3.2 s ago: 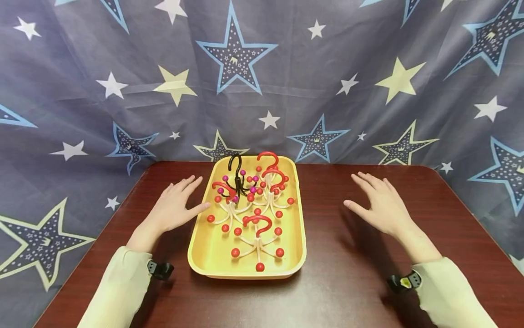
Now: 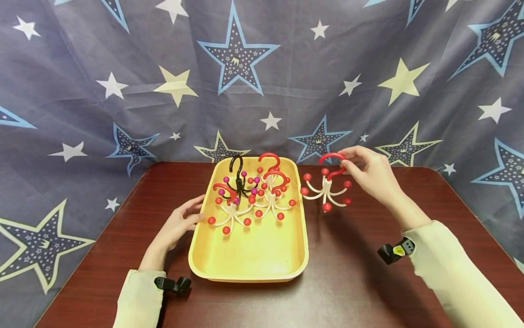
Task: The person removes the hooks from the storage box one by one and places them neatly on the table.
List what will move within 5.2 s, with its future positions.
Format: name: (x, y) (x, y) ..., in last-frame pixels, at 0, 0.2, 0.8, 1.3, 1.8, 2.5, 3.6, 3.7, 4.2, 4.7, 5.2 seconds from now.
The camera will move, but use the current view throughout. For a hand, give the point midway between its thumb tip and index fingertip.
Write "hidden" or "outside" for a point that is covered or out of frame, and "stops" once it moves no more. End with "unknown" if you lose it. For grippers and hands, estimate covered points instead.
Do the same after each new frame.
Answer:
white multi-arm hook with red top: (271, 196) (271, 196) (271, 196) (271, 196) (271, 196) (271, 196) (283, 186) (293, 184) (330, 184) (361, 186) (374, 180)
right hand: (334, 158) (339, 157) (338, 159) (339, 161) (314, 159) (273, 173) (285, 160) (295, 156) (336, 155) (368, 156) (384, 153)

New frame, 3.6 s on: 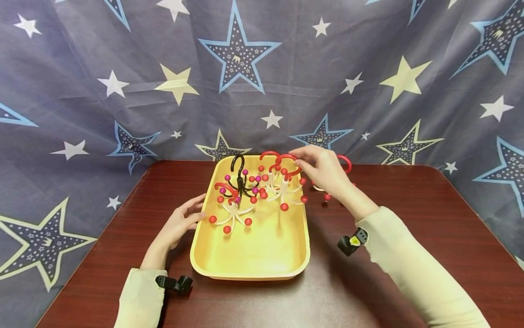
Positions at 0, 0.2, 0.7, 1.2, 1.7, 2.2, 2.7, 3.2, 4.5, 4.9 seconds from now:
white multi-arm hook with red top: (284, 184) (294, 182) (331, 182) (362, 184) (376, 179) (376, 179) (372, 183) stops
right hand: (286, 158) (297, 154) (337, 154) (370, 155) (386, 152) (384, 155) (380, 159) (374, 152) (276, 155) (271, 156)

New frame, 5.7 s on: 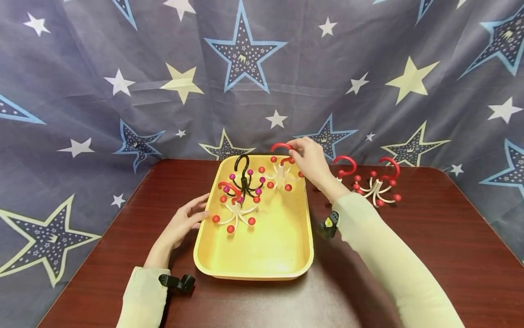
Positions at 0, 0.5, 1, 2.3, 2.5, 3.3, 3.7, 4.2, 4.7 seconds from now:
white multi-arm hook with red top: (281, 169) (296, 171) (320, 181) (340, 212) stops
right hand: (283, 148) (302, 147) (329, 157) (347, 190) (346, 191) (288, 173) (250, 175) (225, 184) (226, 183)

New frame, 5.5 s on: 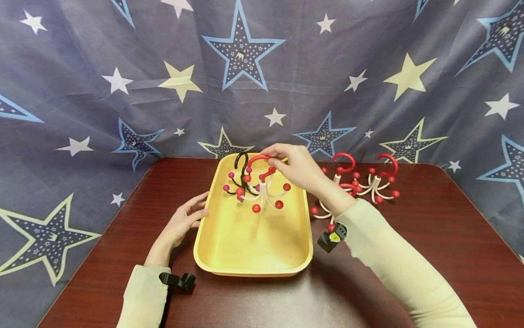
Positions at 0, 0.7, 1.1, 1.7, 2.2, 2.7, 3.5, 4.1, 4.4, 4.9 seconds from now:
white multi-arm hook with red top: (263, 186) (311, 172) (341, 173) (384, 184) (390, 195) (387, 205) (383, 207) stops
right hand: (259, 158) (312, 137) (348, 135) (399, 147) (403, 166) (397, 178) (382, 171) (313, 158) (283, 155) (251, 153)

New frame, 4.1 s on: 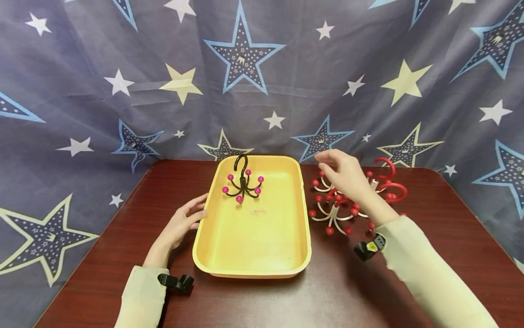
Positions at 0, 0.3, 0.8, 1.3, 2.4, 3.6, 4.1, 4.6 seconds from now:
black multi-arm hook with purple beads: (242, 181) (242, 181) (242, 181) (243, 181) (249, 181) (305, 203) (335, 222) (345, 237)
right hand: (312, 161) (283, 157) (251, 155) (236, 156) (245, 155) (310, 171) (342, 193) (351, 208)

